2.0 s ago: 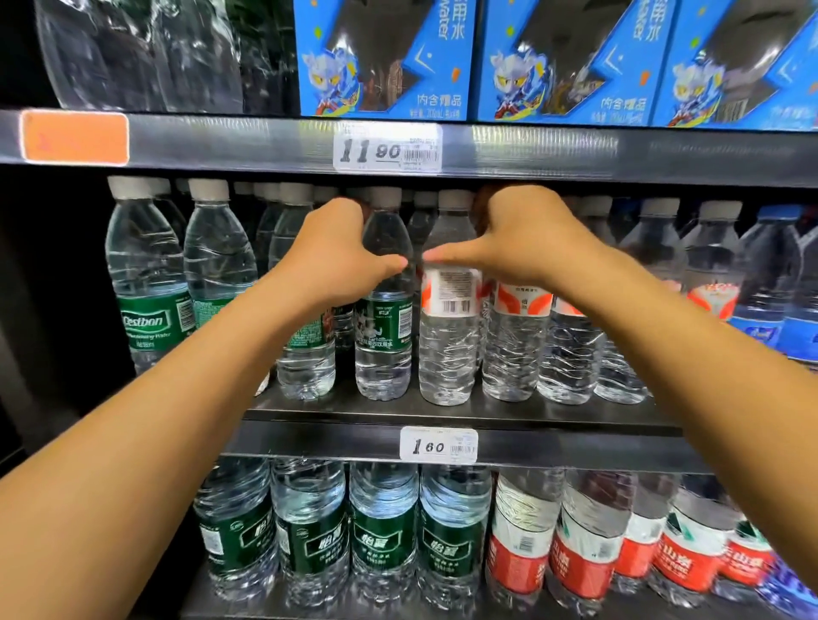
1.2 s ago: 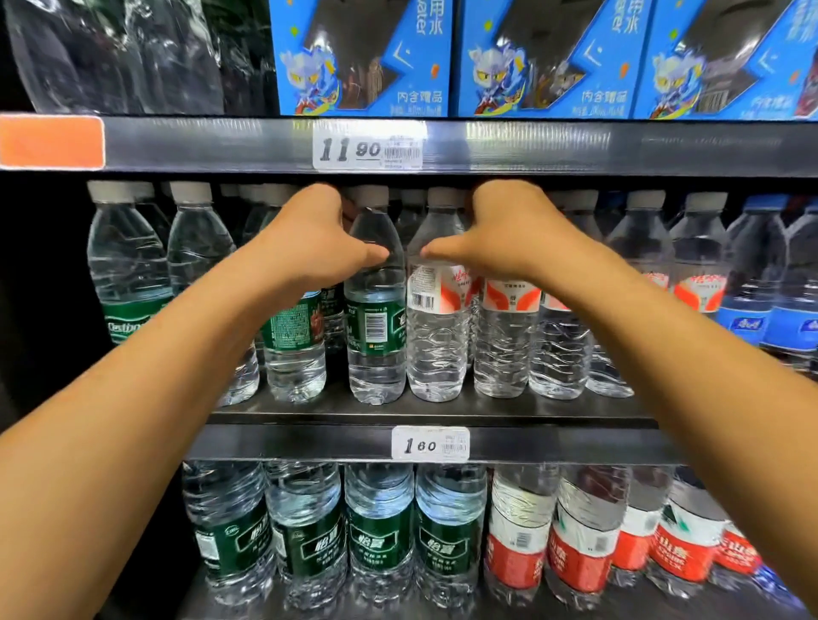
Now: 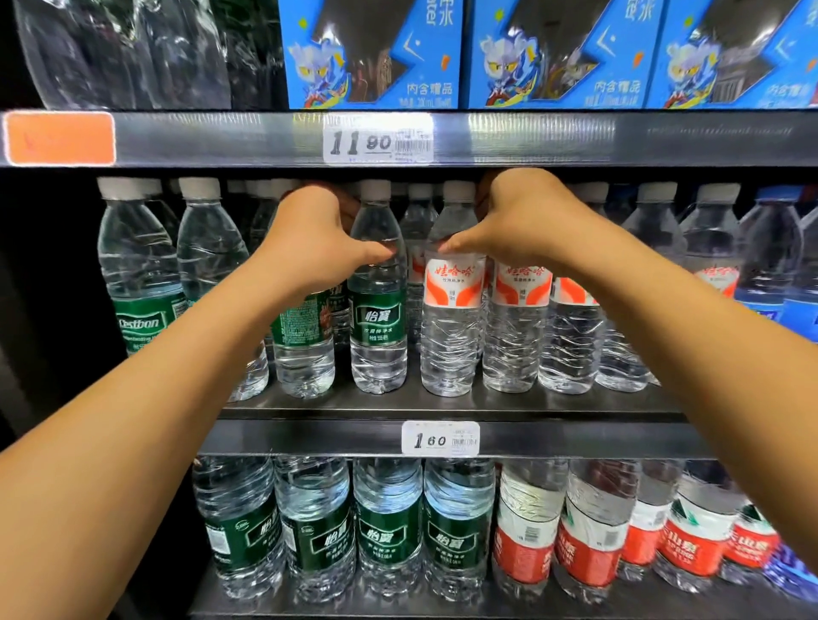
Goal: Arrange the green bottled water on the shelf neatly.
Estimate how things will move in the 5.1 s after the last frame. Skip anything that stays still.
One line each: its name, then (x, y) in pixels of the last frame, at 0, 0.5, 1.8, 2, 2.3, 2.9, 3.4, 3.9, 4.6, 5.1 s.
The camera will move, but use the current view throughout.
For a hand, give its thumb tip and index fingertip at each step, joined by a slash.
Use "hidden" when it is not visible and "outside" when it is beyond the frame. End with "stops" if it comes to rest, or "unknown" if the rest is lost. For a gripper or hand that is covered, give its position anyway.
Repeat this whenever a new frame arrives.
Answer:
small green-label water bottle: (303, 317) (303, 317) (303, 317) (303, 317) (303, 317) (245, 292) (238, 295) (255, 292) (257, 293) (263, 293)
small green-label water bottle: (212, 253) (212, 253) (212, 253) (212, 253) (212, 253) (102, 299) (95, 300) (130, 294) (142, 295) (158, 295)
small ribbed water bottle with red-white label: (454, 293) (453, 291) (455, 295) (351, 274) stops
left hand: (396, 249)/(337, 250) (395, 240)/(337, 241) (396, 259)/(352, 264) (374, 238)/(346, 227) (227, 226)/(202, 211) (240, 247)/(190, 226) (235, 239)/(174, 243) (241, 237)/(194, 243) (251, 237)/(193, 239) (255, 235)/(202, 238)
right hand: (435, 245)/(495, 235) (436, 245)/(493, 241) (442, 249)/(501, 239) (448, 244)/(494, 223) (335, 261)/(360, 217) (243, 245)/(307, 245) (225, 247)/(298, 243) (263, 246)/(320, 236) (253, 242)/(314, 246) (257, 245)/(322, 243)

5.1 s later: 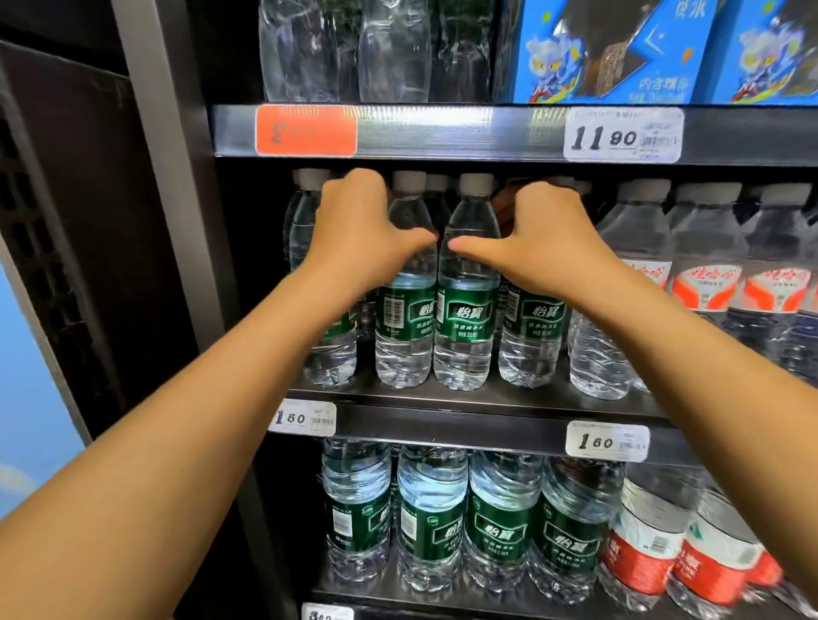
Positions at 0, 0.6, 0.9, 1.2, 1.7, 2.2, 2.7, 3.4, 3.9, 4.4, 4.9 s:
small green-label water bottle: (468, 286) (468, 286) (465, 285) (467, 286) (466, 285) (452, 253) stops
small green-label water bottle: (406, 285) (406, 284) (403, 283) (403, 283) (402, 284) (366, 305) stops
small green-label water bottle: (331, 330) (331, 330) (331, 330) (331, 330) (331, 330) (331, 330) (318, 281) (330, 280) (310, 283) (316, 284) (327, 279)
left hand: (443, 229)/(388, 231) (442, 239)/(383, 227) (437, 238)/(374, 230) (434, 240)/(364, 224) (433, 240)/(371, 239) (313, 226)/(277, 186) (358, 316)/(305, 269) (351, 337)/(314, 289) (355, 340)/(317, 304) stops
right hand: (447, 240)/(523, 239) (451, 245)/(511, 246) (447, 245)/(517, 241) (448, 245)/(516, 241) (448, 242)/(513, 242) (413, 225)/(458, 213) (405, 277)/(431, 241) (380, 233)/(429, 219) (322, 215)/(353, 218) (293, 225)/(346, 219) (309, 237)/(348, 221)

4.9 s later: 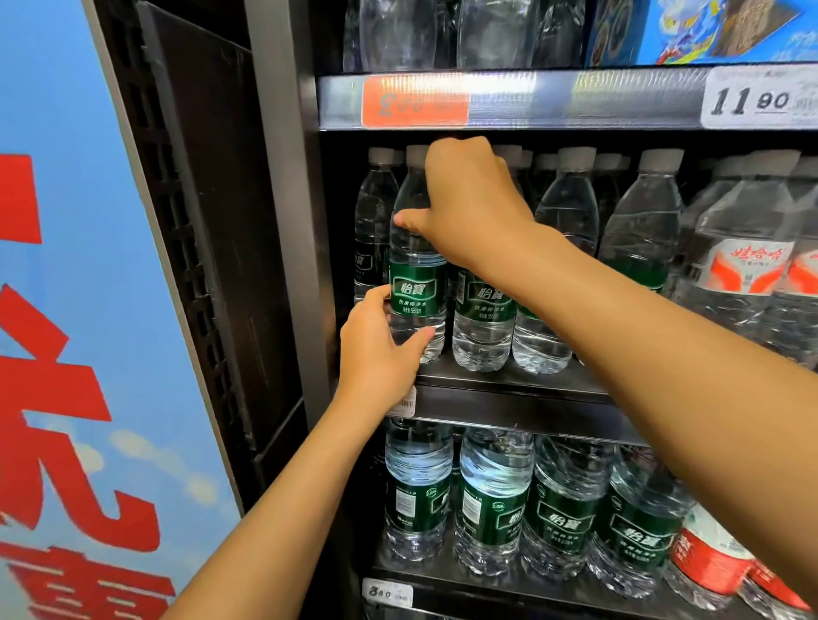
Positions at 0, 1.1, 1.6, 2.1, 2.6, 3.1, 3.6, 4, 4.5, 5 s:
small green-label water bottle: (638, 245) (638, 245) (638, 245) (638, 245) (638, 245) (638, 245) (638, 245) (638, 245) (638, 245) (635, 269)
small green-label water bottle: (566, 224) (566, 224) (566, 224) (566, 224) (566, 224) (566, 224) (565, 263) (550, 261) stops
small green-label water bottle: (484, 297) (484, 297) (484, 297) (486, 264) (474, 261) stops
small green-label water bottle: (418, 258) (405, 259) stops
left hand: (434, 325)/(395, 284) (423, 325)/(374, 280) (520, 340)/(461, 288) (496, 336)/(438, 298) (490, 343)/(445, 350) (555, 349)/(514, 331) (576, 341)/(512, 294) (564, 355)/(502, 315) (630, 345)/(591, 301) (648, 333)/(588, 281)
right hand: (396, 215)/(444, 198) (385, 215)/(427, 195) (527, 196)/(563, 184) (467, 218)/(518, 209) (457, 216)/(510, 213) (567, 185)/(601, 174) (545, 215)/(624, 220) (540, 212)/(616, 220) (651, 191)/(671, 173) (646, 210)/(708, 222)

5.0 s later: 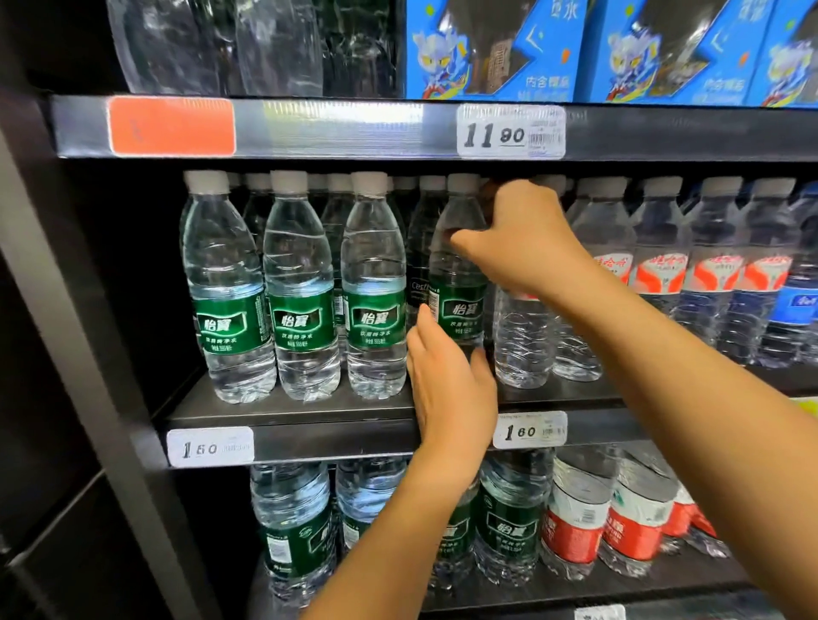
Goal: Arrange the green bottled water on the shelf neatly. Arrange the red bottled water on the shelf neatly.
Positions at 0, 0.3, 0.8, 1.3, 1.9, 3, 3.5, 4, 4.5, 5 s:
small green-label water bottle: (458, 284) (457, 284) (450, 287) (454, 291) (501, 311) (501, 311) hidden hidden hidden hidden
large red-label water bottle: (635, 514) (635, 514) (635, 514) (635, 514) (635, 514) (643, 483) (639, 478) (651, 478) stops
left hand: (477, 342)/(422, 298) (476, 348)/(421, 302) (468, 362)/(416, 320) (462, 366)/(419, 326) (550, 448)/(538, 437) (691, 531)/(648, 492) (681, 502)/(632, 482) (692, 511)/(647, 481) (673, 499)/(642, 480) (688, 495)/(630, 471)
right hand: (454, 229)/(498, 240) (446, 232)/(499, 236) (432, 231)/(480, 231) (435, 233)/(485, 236) (721, 363)/(720, 343) (694, 444)/(706, 451) (662, 432)/(643, 420) (668, 442)/(643, 430) (649, 436)/(638, 415) (663, 447)/(649, 438)

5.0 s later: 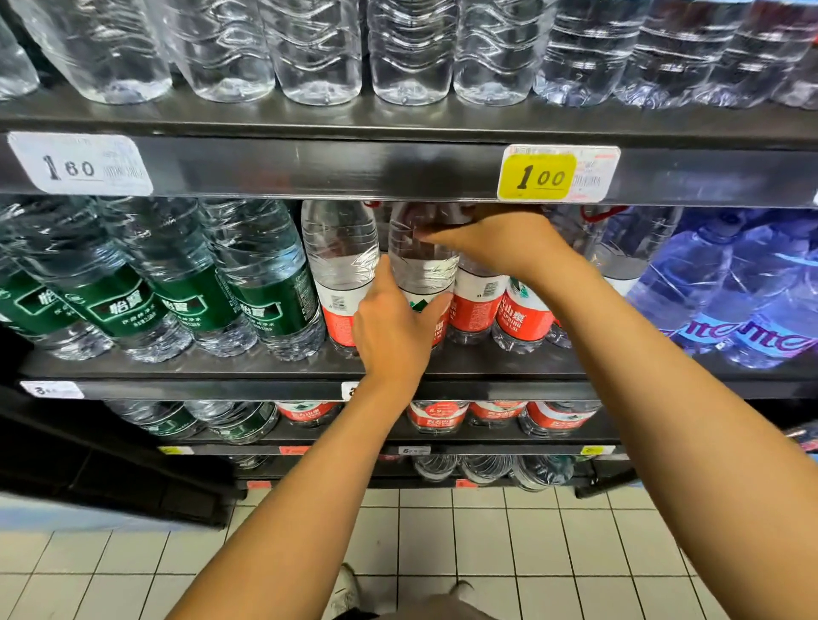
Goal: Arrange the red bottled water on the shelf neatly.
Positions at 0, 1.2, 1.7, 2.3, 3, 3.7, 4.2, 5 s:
large red-label water bottle: (341, 272) (341, 272) (347, 260) (355, 277) (349, 276) (349, 275) (348, 275) (387, 259)
large red-label water bottle: (424, 271) (411, 293) (411, 293) (411, 293) (411, 293) (415, 283) (414, 282) (498, 314)
left hand: (448, 290)/(394, 259) (336, 294)/(294, 265) (366, 279)/(317, 253) (367, 277)/(332, 256) (359, 300)/(334, 265) (358, 296)/(328, 277) (368, 282)/(328, 252) (502, 290)/(478, 257)
right hand: (415, 229)/(433, 223) (379, 229)/(409, 252) (328, 209)/(344, 201) (313, 204)/(354, 184) (312, 219)/(356, 213) (405, 206)/(433, 193) (416, 210)/(439, 233) (610, 236)/(634, 231)

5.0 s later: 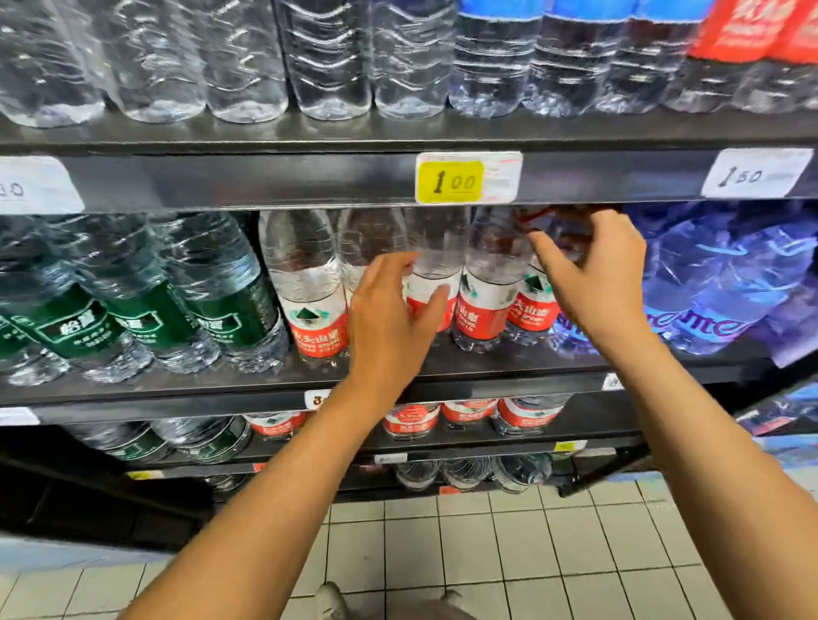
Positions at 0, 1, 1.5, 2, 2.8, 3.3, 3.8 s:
large red-label water bottle: (435, 271) (446, 281) (447, 284) (448, 286) (451, 286) (457, 300) (463, 314)
large red-label water bottle: (489, 281) (501, 280) (508, 282) (516, 285) stops
left hand: (441, 289)/(417, 260) (457, 199)/(451, 190) unknown
right hand: (538, 234)/(562, 229) (523, 217)/(518, 220) unknown

